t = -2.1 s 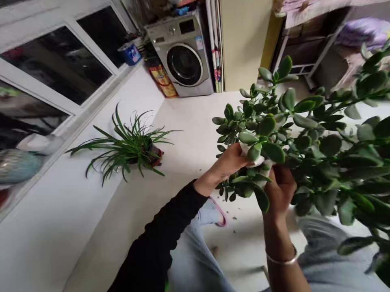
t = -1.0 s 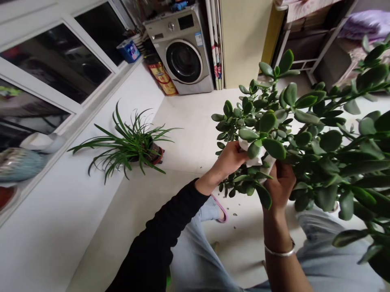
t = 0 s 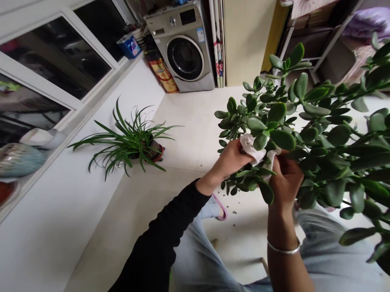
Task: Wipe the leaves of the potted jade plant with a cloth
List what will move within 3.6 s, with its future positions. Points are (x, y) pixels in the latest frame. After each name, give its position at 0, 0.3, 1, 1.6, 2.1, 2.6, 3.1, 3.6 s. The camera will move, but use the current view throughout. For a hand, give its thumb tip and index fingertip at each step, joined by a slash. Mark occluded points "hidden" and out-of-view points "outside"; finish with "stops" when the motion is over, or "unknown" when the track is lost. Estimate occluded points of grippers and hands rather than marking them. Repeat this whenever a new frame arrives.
white cloth: (257, 152) (262, 151) (265, 152) (259, 157) (245, 156) (248, 155) (247, 153) (246, 158)
left hand: (262, 159)/(259, 149) (263, 156)/(260, 150) (273, 154)/(262, 150) (266, 155)/(260, 149) (255, 158)/(251, 154) (261, 161)/(256, 150) (260, 157)/(253, 152) (259, 165)/(255, 154)
right hand: (268, 153)/(267, 152) (269, 153)/(267, 154) (268, 154)/(265, 154) (270, 154)/(267, 153) (266, 165)/(267, 157) (263, 163)/(270, 162) (266, 162)/(271, 162) (266, 172)/(273, 171)

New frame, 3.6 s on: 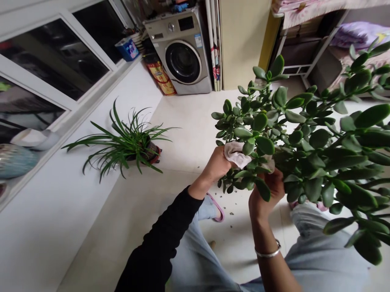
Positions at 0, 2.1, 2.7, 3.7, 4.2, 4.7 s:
white cloth: (240, 157) (244, 185) (233, 181) (263, 151) (243, 153) hidden
right hand: (258, 170)/(266, 169) (258, 188)/(262, 175) (245, 195)/(251, 186) (264, 161)/(265, 149) (263, 159)/(264, 147) (260, 157)/(260, 147)

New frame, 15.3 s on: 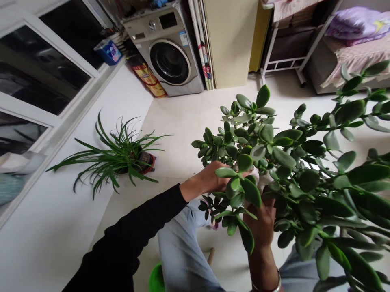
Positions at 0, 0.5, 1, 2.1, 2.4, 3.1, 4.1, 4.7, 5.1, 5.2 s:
white cloth: (260, 178) (258, 182) (257, 186) outside outside (263, 231) (233, 222) (240, 225) (242, 226) (242, 227)

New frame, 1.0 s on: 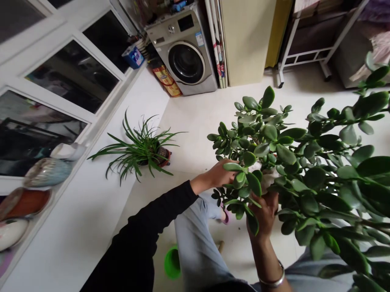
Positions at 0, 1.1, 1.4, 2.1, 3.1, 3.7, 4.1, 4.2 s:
white cloth: (266, 178) outside (251, 279) (269, 211) (242, 202) (248, 204) (250, 205) (250, 207)
left hand: (238, 175)/(235, 180) (176, 260)/(199, 215) (172, 228)/(199, 194) (242, 181)/(249, 170) (246, 180)/(249, 178) (249, 180)/(254, 175) (250, 175)/(250, 178) (250, 175)/(251, 176)
right hand: (251, 191)/(257, 179) outside outside/(322, 269) unknown

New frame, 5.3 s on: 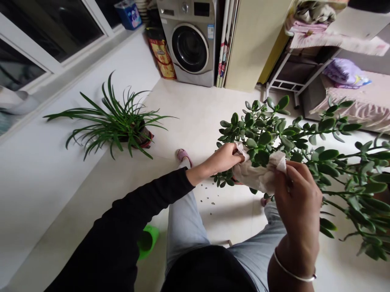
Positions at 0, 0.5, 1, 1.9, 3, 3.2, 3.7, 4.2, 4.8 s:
white cloth: (257, 174) (252, 176) (251, 166) (248, 161) (242, 166) (240, 170) (247, 168) (259, 160) (252, 159)
left hand: (244, 159)/(247, 159) (237, 149)/(237, 135) (252, 144)/(256, 139) (242, 144)/(247, 143) (256, 140)/(259, 141) (254, 139)/(254, 148) (257, 134)/(250, 144) (251, 136)/(259, 139) (253, 144)/(253, 145)
right hand: (279, 170)/(271, 170) (258, 200)/(266, 181) (243, 185)/(251, 168) (238, 178)/(249, 155) (232, 195)/(234, 188) (232, 195)/(232, 187) (237, 192)/(252, 172) (259, 177)/(268, 163) (262, 155)/(262, 159)

